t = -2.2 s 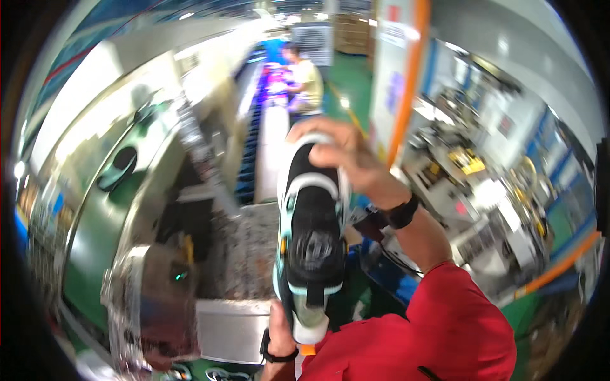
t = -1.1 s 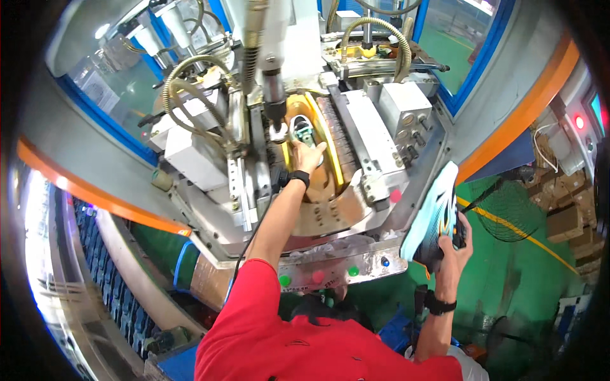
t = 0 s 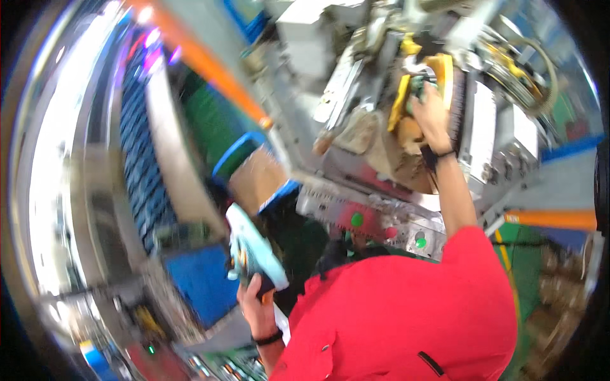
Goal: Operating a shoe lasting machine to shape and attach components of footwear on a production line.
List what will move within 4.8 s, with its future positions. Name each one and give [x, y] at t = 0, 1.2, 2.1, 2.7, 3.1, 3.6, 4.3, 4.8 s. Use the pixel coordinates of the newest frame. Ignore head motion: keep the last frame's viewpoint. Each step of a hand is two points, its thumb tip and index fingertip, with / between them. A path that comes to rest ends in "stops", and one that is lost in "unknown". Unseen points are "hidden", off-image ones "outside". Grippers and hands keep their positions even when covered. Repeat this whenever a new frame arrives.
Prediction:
black and mint sneaker: [254, 252] [254, 339] [247, 349] stops
black and mint sneaker: hidden [128, 374] [116, 374] [182, 343] [400, 216] [506, 225] [427, 98] [421, 105]
black and mint sneaker: hidden hidden hidden hidden [508, 150] [439, 94] [361, 183] [254, 263]
left hand: [256, 278]/[250, 266] [252, 334]/[256, 337] [245, 340]/[246, 344] [180, 327]/[203, 308] [383, 229]/[367, 179] [443, 113]/[421, 93] [322, 220]/[323, 193] [268, 280]/[262, 269]
right hand: [414, 101]/[423, 92] [115, 298]/[111, 296] [109, 345]/[96, 349] [202, 312]/[159, 317] [399, 219]/[413, 189] [506, 242]/[518, 230] [434, 88]/[442, 87] [372, 159]/[372, 154]

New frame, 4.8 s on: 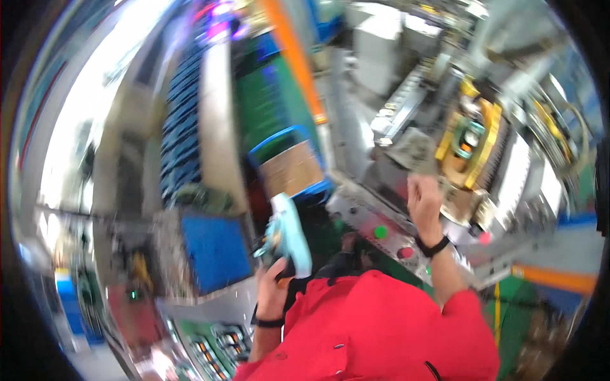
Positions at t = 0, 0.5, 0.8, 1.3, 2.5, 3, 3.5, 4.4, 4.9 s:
black and mint sneaker: [284, 238] [266, 302] [234, 327] [195, 334] hidden hidden hidden hidden hidden
black and mint sneaker: hidden hidden [93, 290] [93, 290] [88, 288] [264, 225] [509, 239] [469, 134] [471, 135]
black and mint sneaker: hidden hidden hidden hidden hidden [503, 267] [510, 158] [403, 178] [311, 251]
left hand: [284, 264]/[281, 252] [290, 299]/[290, 289] [258, 318]/[260, 315] [210, 322]/[212, 323] [150, 314]/[154, 292] [247, 232]/[269, 206] [478, 157]/[463, 139] [343, 219]/[346, 199] [291, 266]/[292, 261]
right hand: [415, 178]/[416, 174] [376, 204]/[374, 201] [285, 177]/[282, 173] [86, 281]/[82, 285] [63, 263]/[63, 258] [283, 266]/[298, 200] [506, 253]/[520, 242] [476, 127]/[485, 127] [383, 207]/[383, 205]

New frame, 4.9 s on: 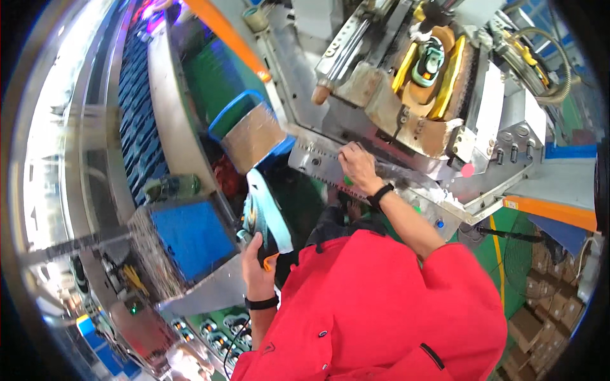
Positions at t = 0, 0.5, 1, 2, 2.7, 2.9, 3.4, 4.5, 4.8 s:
black and mint sneaker: [264, 217] [261, 277] [238, 308] hidden hidden hidden hidden hidden hidden
black and mint sneaker: hidden hidden [89, 311] [85, 298] [189, 248] [333, 182] [513, 205] [429, 64] [440, 68]
black and mint sneaker: hidden hidden hidden hidden hidden [507, 137] [451, 74] [247, 195] [267, 219]
left hand: [259, 237]/[259, 231] [269, 284]/[270, 277] [246, 304]/[247, 300] [227, 297]/[227, 288] [193, 242]/[206, 214] [321, 186]/[320, 148] [451, 90]/[432, 77] [240, 223]/[239, 213] [251, 239]/[257, 235]
right hand: [344, 154]/[343, 152] [335, 150]/[333, 144] [100, 249]/[95, 251] [75, 280]/[70, 280] [191, 206]/[201, 160] [339, 194]/[366, 151] [512, 223]/[524, 210] [426, 62]/[440, 57] [335, 163]/[337, 162]

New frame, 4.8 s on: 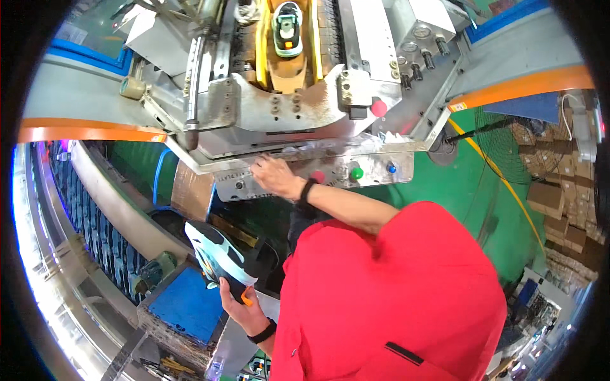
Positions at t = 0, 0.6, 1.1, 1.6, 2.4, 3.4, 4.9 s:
black and mint sneaker: hidden hidden hidden hidden hidden [302, 45] [184, 254]
black and mint sneaker: [219, 261] [240, 271] [268, 325] [274, 342] stops
black and mint sneaker: hidden hidden hidden hidden outside [271, 132] [281, 29]
left hand: [222, 282]/[227, 275] [255, 284]/[251, 273] [275, 313]/[276, 310] [277, 325]/[282, 332] [276, 323]/[282, 328] [250, 176]/[238, 139] [207, 269]/[201, 264]
right hand: [258, 174]/[259, 171] [272, 176]/[268, 164] [161, 255]/[155, 258] outside outside [282, 171]/[296, 123] [255, 87]/[254, 80]

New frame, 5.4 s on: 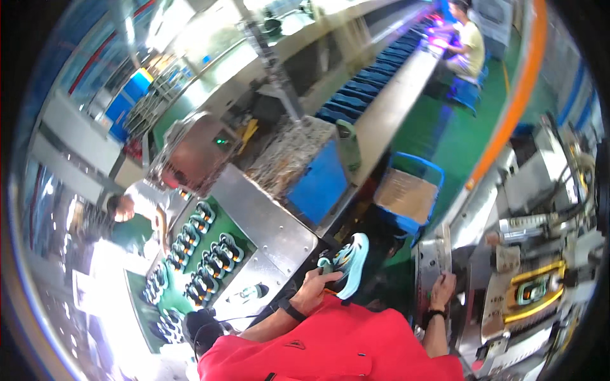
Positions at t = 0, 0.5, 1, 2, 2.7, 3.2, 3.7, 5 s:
black and mint sneaker: [345, 266] [243, 236] [216, 203] hidden hidden hidden hidden hidden
black and mint sneaker: hidden hidden hidden hidden [529, 357] [543, 307] [537, 292] [373, 266]
black and mint sneaker: hidden [219, 52] [241, 44] [211, 64] [423, 227] [487, 380] outside [531, 289]
left hand: [341, 282]/[342, 269] [252, 239]/[254, 240] [222, 206]/[221, 209] [254, 217]/[263, 210] [400, 207]/[428, 204] [526, 297]/[527, 282] [527, 293]/[527, 288] [358, 280]/[360, 272]
right hand: [441, 277]/[443, 272] [347, 124]/[348, 118] [265, 32]/[264, 20] [229, 65]/[220, 46] [424, 276]/[476, 239] outside unknown

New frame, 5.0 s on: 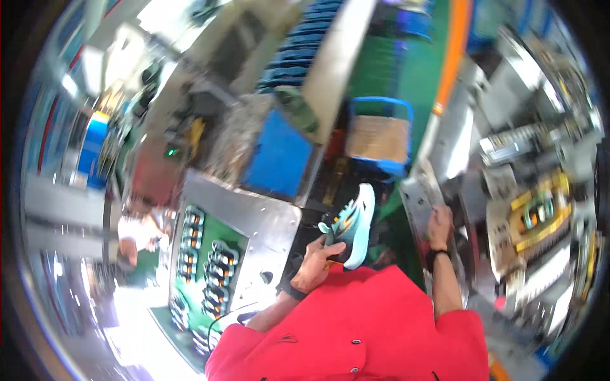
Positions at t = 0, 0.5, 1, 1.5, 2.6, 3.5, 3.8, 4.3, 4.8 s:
black and mint sneaker: [351, 227] [253, 242] [237, 238] [235, 243] hidden hidden hidden hidden hidden
black and mint sneaker: hidden hidden hidden hidden [555, 287] [545, 234] [500, 195] [409, 200] [391, 235]
black and mint sneaker: hidden [138, 121] [138, 121] [132, 114] [494, 252] [542, 304] [535, 213] [542, 212] [542, 212]
left hand: [342, 245]/[344, 235] [256, 244]/[259, 245] [250, 237]/[241, 246] [238, 235]/[229, 243] [486, 262]/[502, 227] [532, 231]/[532, 231] [440, 205]/[448, 185] [360, 199]/[363, 197] [347, 243]/[347, 229]
right hand: [435, 213]/[436, 207] [342, 105]/[336, 96] [130, 124]/[121, 130] [119, 122]/[113, 109] [487, 270]/[503, 265] [551, 310]/[554, 314] [546, 210]/[551, 216] [458, 218]/[460, 213] [424, 213]/[425, 211]

